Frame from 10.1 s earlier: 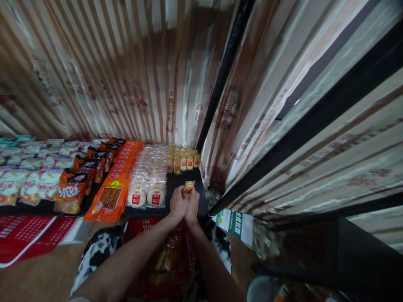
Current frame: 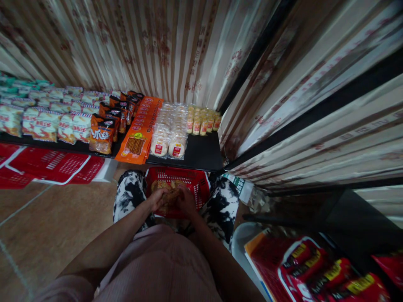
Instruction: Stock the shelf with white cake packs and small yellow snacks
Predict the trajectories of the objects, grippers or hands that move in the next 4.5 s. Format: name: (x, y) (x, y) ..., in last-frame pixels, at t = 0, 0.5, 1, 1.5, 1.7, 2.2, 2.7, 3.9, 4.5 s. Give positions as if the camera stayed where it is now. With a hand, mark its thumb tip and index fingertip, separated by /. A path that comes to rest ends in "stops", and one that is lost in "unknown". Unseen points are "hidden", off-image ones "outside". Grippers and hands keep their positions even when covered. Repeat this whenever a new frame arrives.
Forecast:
small yellow snack pack: (170, 196) (173, 191) (175, 185) (178, 181) (181, 182) (185, 181) (190, 178) (200, 159) (207, 151)
right hand: (180, 197)/(176, 188) (180, 195)/(178, 188) (181, 191)/(180, 187) (185, 185)/(185, 184) (188, 184)/(188, 183) (191, 177)/(192, 176) (192, 170)/(192, 168) (202, 162)/(203, 159) (209, 155)/(209, 151)

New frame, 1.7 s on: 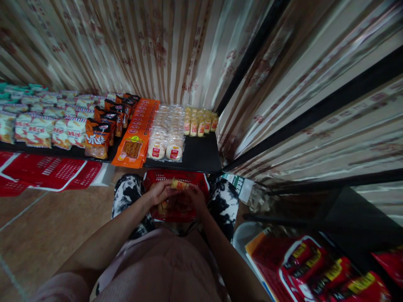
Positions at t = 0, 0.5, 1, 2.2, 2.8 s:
small yellow snack pack: (179, 185) (183, 184) (188, 181) (198, 161) (205, 153)
left hand: (173, 183)/(178, 182) (175, 179)/(180, 182) (186, 185)/(185, 183) (198, 165)/(199, 163) (202, 157)/(204, 156)
right hand: (186, 187)/(186, 185) (189, 180)/(190, 178) (190, 172)/(190, 170) (201, 164)/(201, 161) (207, 156)/(207, 152)

